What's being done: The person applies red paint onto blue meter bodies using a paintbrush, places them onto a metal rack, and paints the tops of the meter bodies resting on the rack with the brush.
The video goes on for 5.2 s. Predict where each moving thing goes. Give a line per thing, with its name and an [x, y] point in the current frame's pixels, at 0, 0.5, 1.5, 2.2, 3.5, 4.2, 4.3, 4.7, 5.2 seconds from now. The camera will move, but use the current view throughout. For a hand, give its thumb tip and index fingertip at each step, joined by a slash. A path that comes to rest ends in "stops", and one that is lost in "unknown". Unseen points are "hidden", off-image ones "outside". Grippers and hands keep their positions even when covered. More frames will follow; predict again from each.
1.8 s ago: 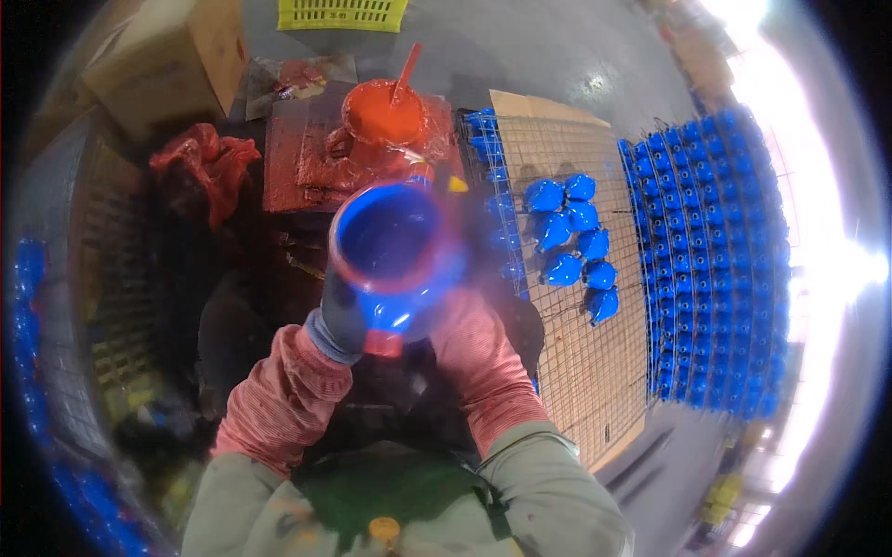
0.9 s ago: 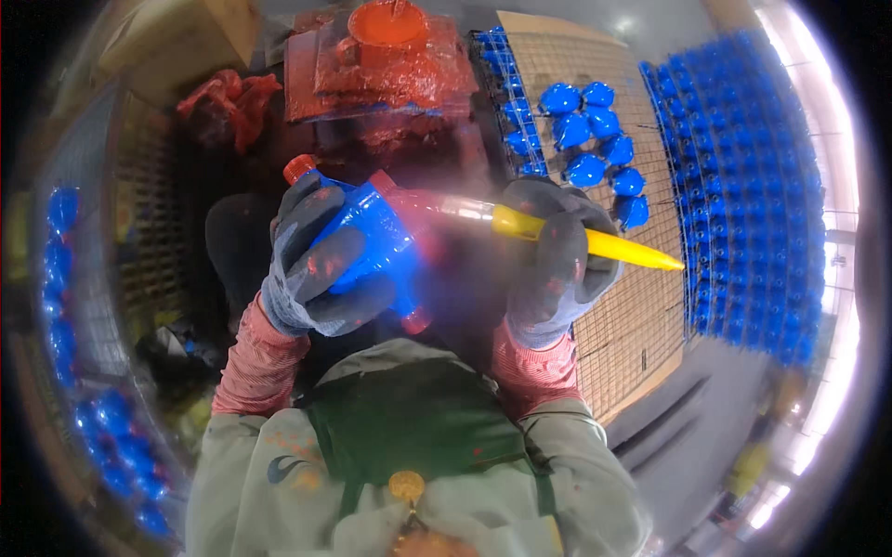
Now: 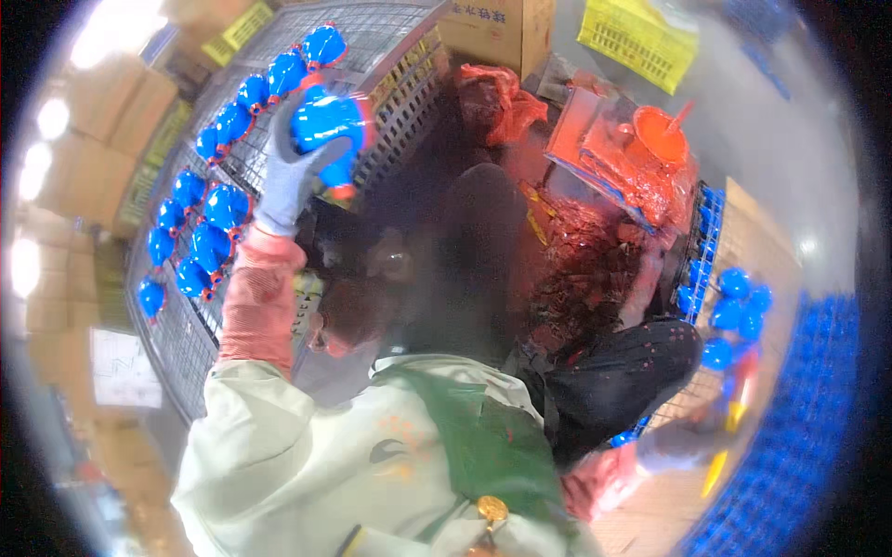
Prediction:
yellow-handled paintbrush: [734, 418] [715, 459] [750, 397] [581, 389] [561, 352] [574, 368] [586, 368] [578, 342] [567, 316]
blue meter body: [329, 131] [255, 179] stops
blue meter body: [254, 92] [254, 92] [233, 71] [588, 229] [593, 254] [588, 245] [574, 224] [277, 60] [250, 74]
left hand: [339, 143]/[308, 101] [258, 154]/[235, 130] [247, 63]/[219, 54] [578, 232]/[586, 201] [577, 264]/[592, 232] [577, 238]/[585, 217] [565, 218]/[571, 196] [277, 55]/[262, 34] [254, 71]/[240, 51]
right hand: [726, 425]/[747, 409] [717, 455]/[727, 450] [741, 389]/[751, 377] [550, 389]/[578, 360] [540, 353]/[561, 325] [550, 372]/[571, 352] [561, 371]/[584, 357] [568, 346]/[573, 336] [561, 318]/[567, 300]

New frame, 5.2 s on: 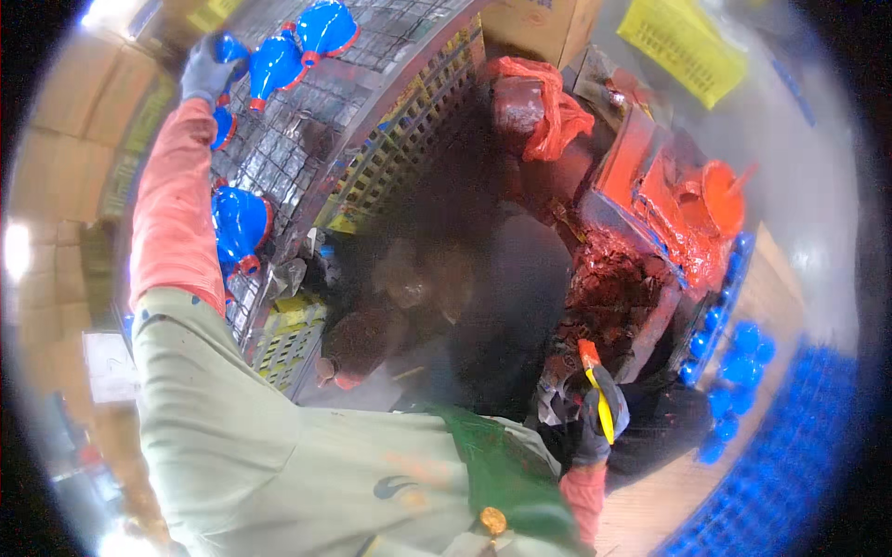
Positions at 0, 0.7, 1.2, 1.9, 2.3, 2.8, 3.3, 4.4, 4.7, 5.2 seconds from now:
yellow-handled paintbrush: [596, 389] [595, 382] [593, 379] [648, 302] [368, 108] [317, 81] [315, 83] [315, 78] [323, 74] [327, 65]
blue meter body: [230, 58] [265, 62] [288, 44] [232, 87] stops
left hand: [235, 54]/[218, 30] [279, 43]/[258, 22] [333, 19]/outside [354, 343]/[394, 295] [286, 366]/[294, 341] [287, 388]/[297, 366] stops
right hand: [590, 389]/[598, 372] [585, 383]/[596, 365] [585, 380]/[596, 363] [642, 316]/[657, 284] [380, 137]/[348, 109] [324, 102]/[298, 88] [324, 100]/[305, 83] [317, 99]/[312, 77] [319, 89]/[314, 71] [337, 79]/[320, 60]

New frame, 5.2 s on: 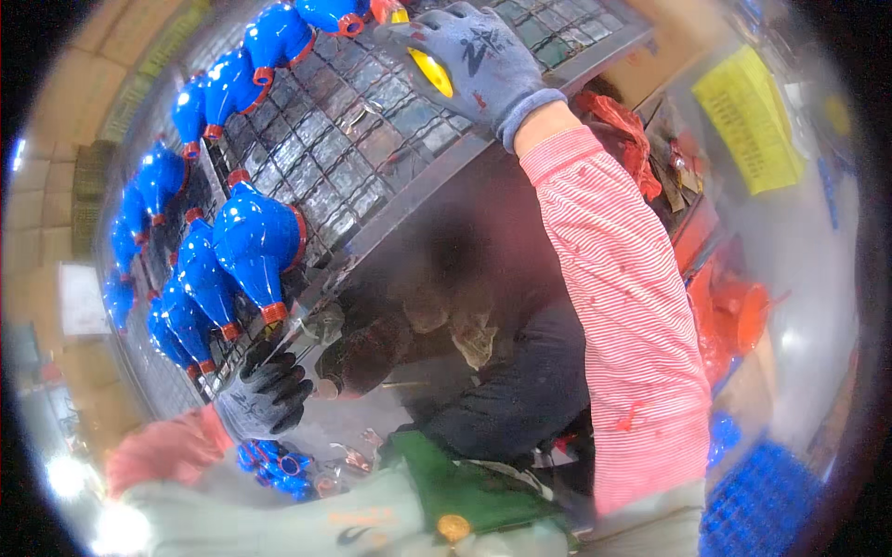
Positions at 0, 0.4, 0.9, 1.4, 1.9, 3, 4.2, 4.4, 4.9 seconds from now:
yellow-handled paintbrush: [414, 45] [424, 39] [429, 39] [617, 209] [583, 322] [295, 372] [293, 373] [296, 369] [261, 399]
left hand: [285, 419]/[301, 393] [280, 419]/[297, 400] [285, 415]/[300, 391] [296, 379]/[300, 357] [521, 437]/[506, 385] [493, 399]/[500, 366] [511, 414]/[523, 381] [508, 415]/[520, 382] [489, 406]/[498, 372]
right hand: [423, 67]/[407, 35] [429, 64]/[420, 40] [430, 57]/[436, 35] [630, 238]/[623, 180] [622, 336]/[592, 289] [314, 385]/[277, 377] [309, 388]/[273, 374] [309, 385]/[270, 371] [294, 423]/[260, 406]

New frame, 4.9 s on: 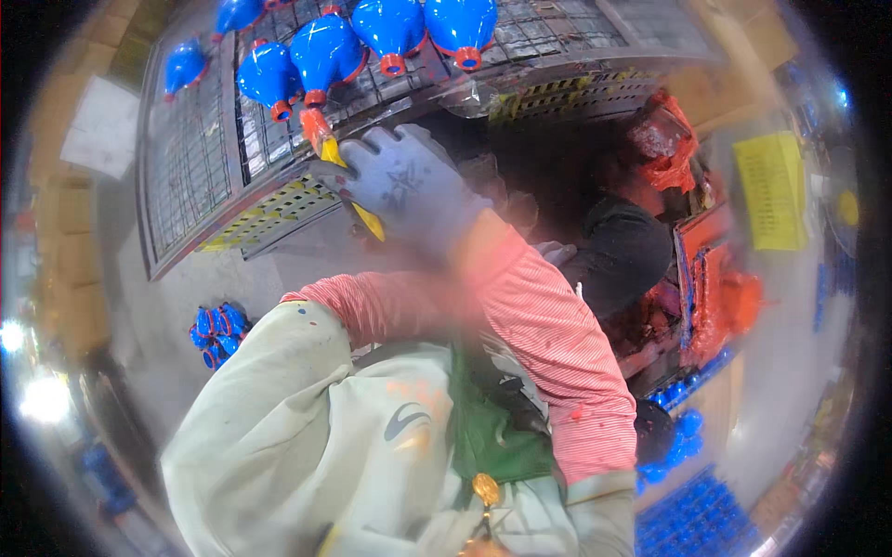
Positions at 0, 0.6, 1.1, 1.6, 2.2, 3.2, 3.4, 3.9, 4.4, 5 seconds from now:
yellow-handled paintbrush: [341, 170] [336, 167] [517, 191] [681, 478] [571, 511] [597, 502] [637, 536] [721, 479] [743, 334] [745, 369]
blue meter body: hidden hidden hidden hidden [652, 461] [585, 484] [622, 506] [740, 331] [739, 200] [744, 247]
left hand: [517, 307]/[535, 275] [502, 305]/[519, 273] [556, 313]/[568, 271] [612, 397]/[650, 373] [565, 361]/[583, 349] [605, 372]/[622, 368] [642, 448]/[629, 453] [789, 311]/[775, 349] [749, 174]/[771, 202] [761, 229]/[767, 247]
right hand: [361, 213]/[335, 177] [353, 194]/[330, 167] [516, 239]/[515, 182] [676, 484]/[685, 463] [583, 505]/[585, 504] [598, 484]/[602, 493] [634, 510]/[644, 521] [716, 488]/[728, 475] [746, 331]/[746, 328] [746, 366]/[748, 364]

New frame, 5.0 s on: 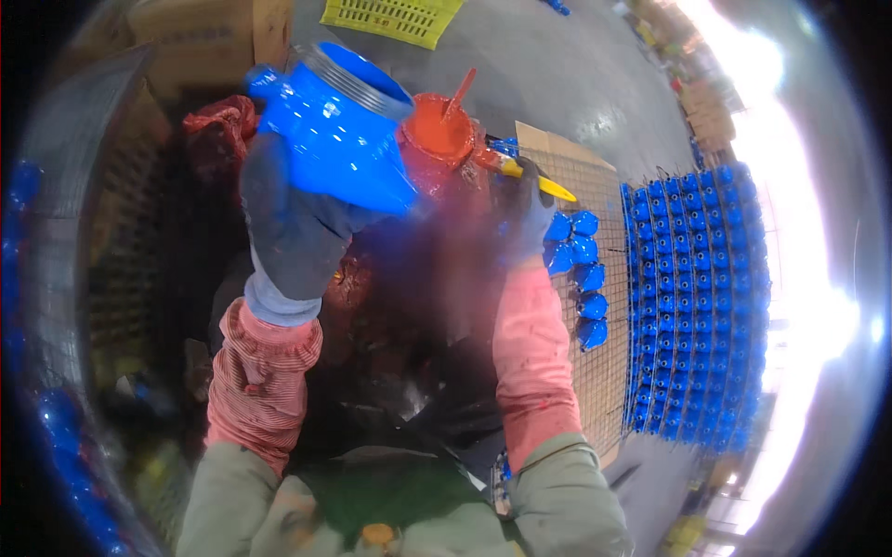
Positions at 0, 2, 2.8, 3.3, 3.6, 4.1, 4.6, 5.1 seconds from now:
yellow-handled paintbrush: [519, 170] [580, 250] [542, 217] [570, 209] [545, 210] [539, 198] [531, 191] [525, 205]
blue meter body: [334, 132] [408, 242] [459, 327] [426, 224] [428, 238] [430, 248] [427, 235] [431, 246]
left hand: [256, 155]/[327, 112] [356, 186]/[462, 206] [492, 268]/[536, 326] [445, 235]/[423, 190] [433, 266]/[435, 186] [430, 218]/[443, 199] [381, 190]/[437, 205] [442, 268]/[432, 206]
right hand: [515, 168]/[516, 159] [609, 260]/[589, 238] [563, 212]/[550, 196] [589, 211]/[567, 184] [531, 194]/[531, 182] [563, 201]/[535, 183] [550, 196]/[522, 176] [516, 191]/[510, 189]

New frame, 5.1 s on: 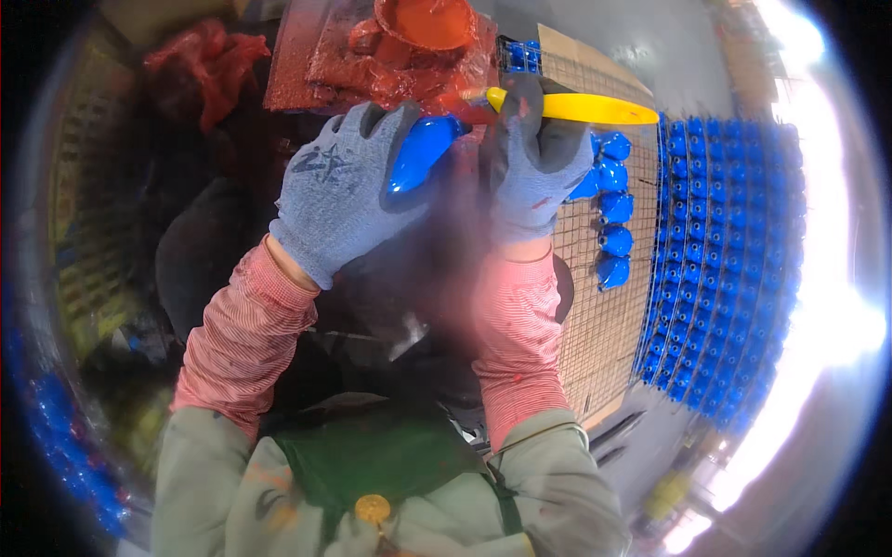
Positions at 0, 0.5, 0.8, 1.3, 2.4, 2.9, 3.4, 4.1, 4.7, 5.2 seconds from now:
yellow-handled paintbrush: [537, 104] [558, 103] [426, 77] [562, 184] [516, 386] [498, 422] [585, 353] [633, 374] [588, 294] [544, 342]
blue meter body: [415, 156] [434, 168] [436, 200] [357, 144] [449, 494] [413, 478] outside hidden hidden hidden
blue meter body: [613, 272] [613, 272] [613, 272] [613, 272] [613, 272] [613, 272] [613, 272] [613, 272] [613, 272] [583, 331]
left hand: [421, 185]/[406, 104] [353, 117]/[410, 116] [409, 168]/[454, 157] [358, 70]/[466, 81] [379, 357]/[344, 338] [366, 353]/[352, 313] [262, 332]/[167, 255] unknown
right hand: [522, 82]/[515, 81] [588, 108]/[554, 89] [482, 92]/[440, 81] [586, 184]/[541, 157] [530, 392]/[515, 374] [501, 442]/[507, 409] [564, 343]/[587, 332] [629, 365]/[641, 349] [582, 278]/[593, 291] [542, 334]/[552, 332]

